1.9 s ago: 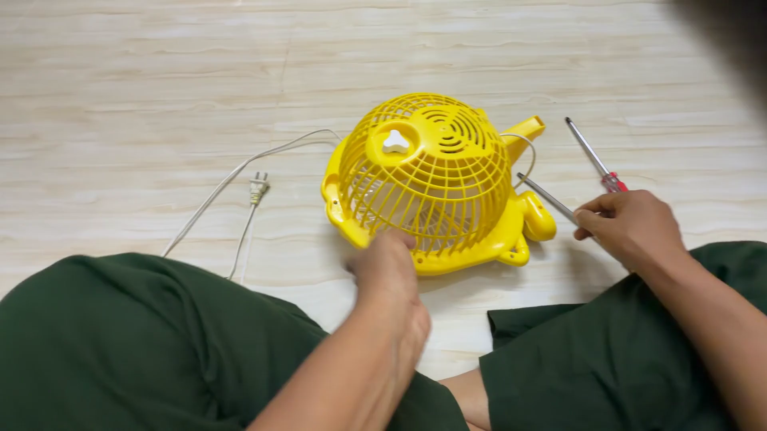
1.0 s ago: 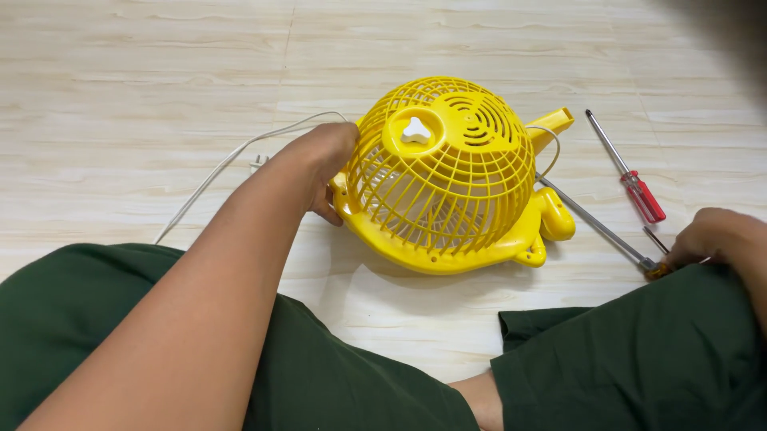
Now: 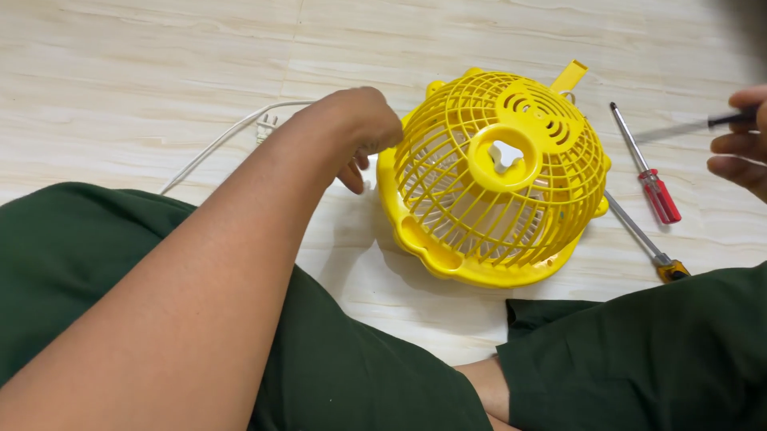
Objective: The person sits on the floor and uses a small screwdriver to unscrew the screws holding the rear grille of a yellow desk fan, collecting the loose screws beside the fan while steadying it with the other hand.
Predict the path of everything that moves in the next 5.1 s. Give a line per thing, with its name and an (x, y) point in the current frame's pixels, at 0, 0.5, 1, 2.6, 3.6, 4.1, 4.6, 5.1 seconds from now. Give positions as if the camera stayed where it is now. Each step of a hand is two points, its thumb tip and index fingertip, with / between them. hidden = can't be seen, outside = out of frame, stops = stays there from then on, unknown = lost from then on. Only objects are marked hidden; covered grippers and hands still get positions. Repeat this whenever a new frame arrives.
yellow desk fan: (495, 176) (501, 175) (509, 154) (507, 160) (466, 203) (463, 201) (455, 197) (452, 195)
small black screwdriver: (709, 122) (635, 182) (679, 122) (619, 199) (598, 200) (599, 197) (582, 196) (577, 199)
left hand: (382, 142)/(369, 145) (478, 110)/(425, 140) (499, 114)/(479, 142) (530, 174)/(503, 54) (495, 228)/(462, 83) stops
right hand: (749, 105)/(732, 108) (673, 149)/(651, 159) (645, 94)/(659, 37) (628, 195)/(643, 181) (602, 198)/(606, 191) (607, 199)/(618, 192) (587, 198)/(597, 193) (576, 201)/(594, 200)

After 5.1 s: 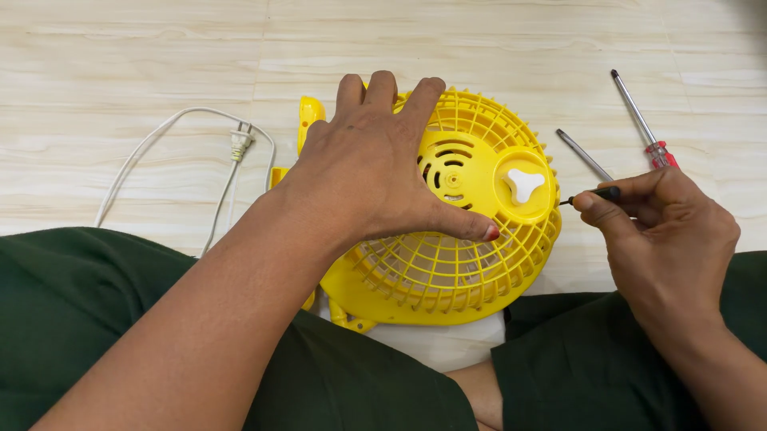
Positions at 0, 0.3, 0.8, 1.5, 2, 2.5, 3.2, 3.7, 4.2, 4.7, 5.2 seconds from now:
yellow desk fan: (435, 206) (430, 205) (431, 204) (428, 210) (429, 213) (425, 216) (419, 211) (418, 169) (418, 169) (417, 173) (418, 176)
small black screwdriver: (585, 198) (580, 194) (576, 192) (565, 195) (567, 203) (562, 210) (543, 226) (545, 191) (553, 190) (545, 192) (534, 195)
left hand: (482, 249)/(433, 78) (477, 250)/(431, 81) (481, 240)/(428, 83) (470, 228)/(427, 83) (467, 240)/(437, 85) (456, 247)/(434, 91) (467, 309)/(489, 119) (473, 254)/(481, 75) (479, 253)/(484, 73) (479, 256)/(484, 74) (480, 257)/(486, 80)
right hand: (585, 199)/(606, 195) (568, 198)/(590, 198) (580, 192)/(591, 191) (586, 195)/(569, 185) (574, 194)/(578, 165) (580, 201)/(570, 190) (555, 213)/(558, 186) (563, 188)/(558, 166) (567, 183)/(572, 172) (562, 194)/(548, 175) (545, 200)/(547, 172)

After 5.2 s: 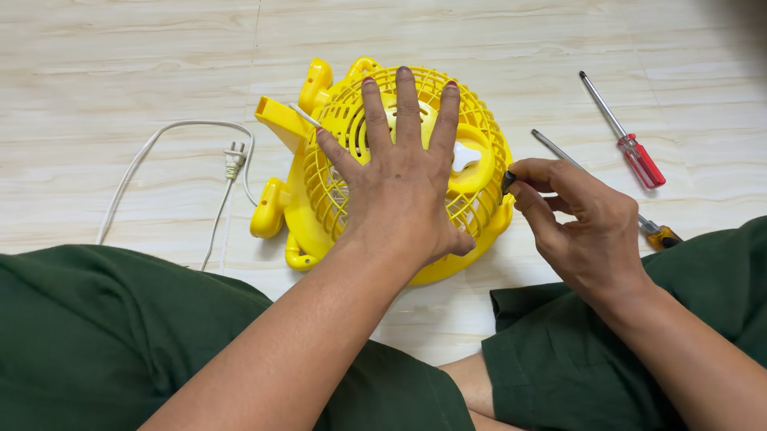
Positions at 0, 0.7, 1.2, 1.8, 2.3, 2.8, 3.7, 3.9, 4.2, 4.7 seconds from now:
small black screwdriver: (507, 186) (526, 183) (522, 181) (522, 181) (524, 181) (518, 183) (521, 183) (529, 182) (522, 182) (549, 171)
right hand: (517, 189)/(516, 163) (540, 173)/(542, 163) (534, 177)/(529, 152) (536, 181)/(530, 152) (533, 185)/(529, 155) (525, 186)/(526, 156) (534, 176)/(531, 154) (542, 171)/(540, 150) (535, 176)/(538, 155) (565, 153)/(574, 135)

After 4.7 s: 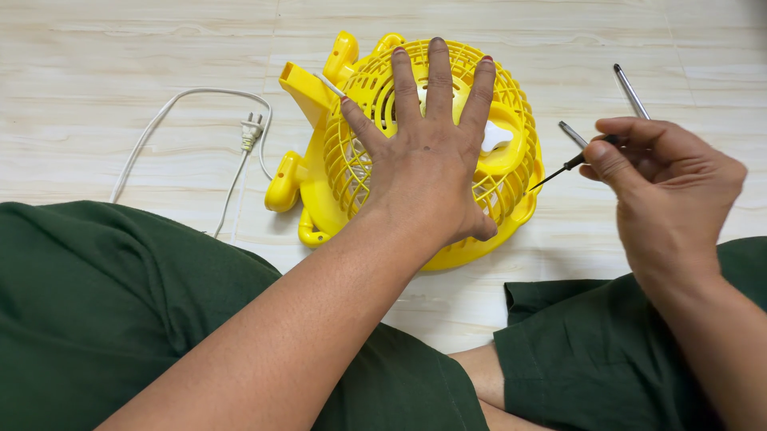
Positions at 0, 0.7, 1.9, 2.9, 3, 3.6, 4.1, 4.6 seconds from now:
small black screwdriver: (573, 163) (567, 167) (569, 158) (564, 163) (567, 160) (567, 141) (567, 128) (562, 131)
left hand: (480, 234)/(485, 59) (491, 236)/(489, 57) (488, 225)/(480, 55) (526, 154)/(531, 93) (518, 150)/(526, 105) (508, 136)/(518, 115) (511, 132)/(519, 106) (509, 135)/(516, 106)
right hand: (592, 144)/(603, 126) (534, 199)/(538, 185) (584, 150)/(590, 133) (578, 159)/(581, 140) (582, 157)/(585, 138) (583, 138)/(573, 121) (535, 176)/(545, 157) (532, 179)/(552, 169)

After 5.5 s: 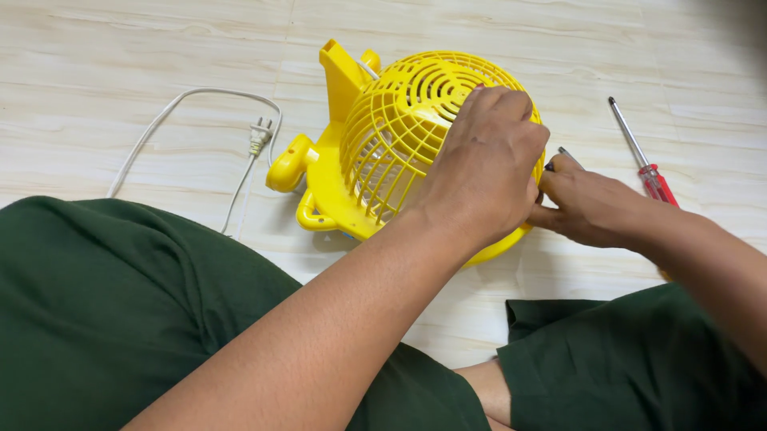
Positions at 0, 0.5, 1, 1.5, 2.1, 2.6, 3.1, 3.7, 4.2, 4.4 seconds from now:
yellow desk fan: (430, 157) (428, 154) (434, 152) (436, 161) (436, 182) stops
small black screwdriver: (550, 168) (636, 96) (629, 118) (649, 151) (609, 202) (558, 220) (546, 227) (536, 227) stops
left hand: (524, 168)/(530, 152) (526, 155)/(527, 137) (521, 136)/(529, 114) (452, 163)/(420, 37) (471, 163)/(385, 74) (480, 164)/(387, 70) (478, 168)/(386, 69) stops
right hand: (521, 214)/(544, 201) (592, 134)/(601, 133) (586, 150)/(593, 145) (634, 128)/(626, 114) (629, 195)/(635, 178) (576, 219)/(584, 204) (560, 224)/(572, 214) (558, 224)/(547, 213) (546, 228)/(561, 202) (552, 222)/(565, 212)

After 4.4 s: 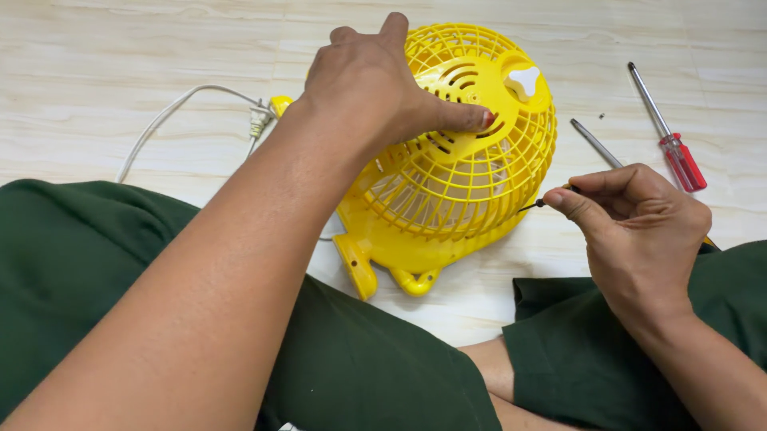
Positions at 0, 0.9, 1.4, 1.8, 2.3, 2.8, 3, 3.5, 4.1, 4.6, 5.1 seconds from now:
yellow desk fan: (441, 148) (437, 150) (436, 149) (436, 148) (436, 147) (435, 147) (435, 148) (434, 147) (435, 146) (435, 146) (431, 125)
small black screwdriver: (544, 201) (543, 201) (542, 204) (542, 198) (542, 196) (542, 197) (538, 200) (543, 197) (540, 196) (563, 187) (653, 112)
tiny metal screw: hidden hidden hidden hidden hidden hidden hidden hidden hidden (522, 205) (605, 111)
left hand: (480, 132)/(389, 38) (472, 200)/(395, 47) (466, 202)/(399, 45) (463, 201)/(401, 47) (464, 200)/(403, 45) (463, 202)/(402, 45) (462, 202)/(402, 44) (463, 202)/(401, 43) (461, 199)/(402, 40) (461, 199)/(400, 38) (445, 167)/(385, 25)
right hand: (562, 191)/(575, 180) (561, 193)/(576, 172) (553, 202)/(556, 174) (562, 194)/(556, 168) (561, 192)/(560, 167) (561, 195)/(561, 166) (554, 198)/(559, 172) (557, 193)/(561, 164) (552, 192)/(570, 163) (584, 177)/(603, 154) (674, 90)/(671, 96)

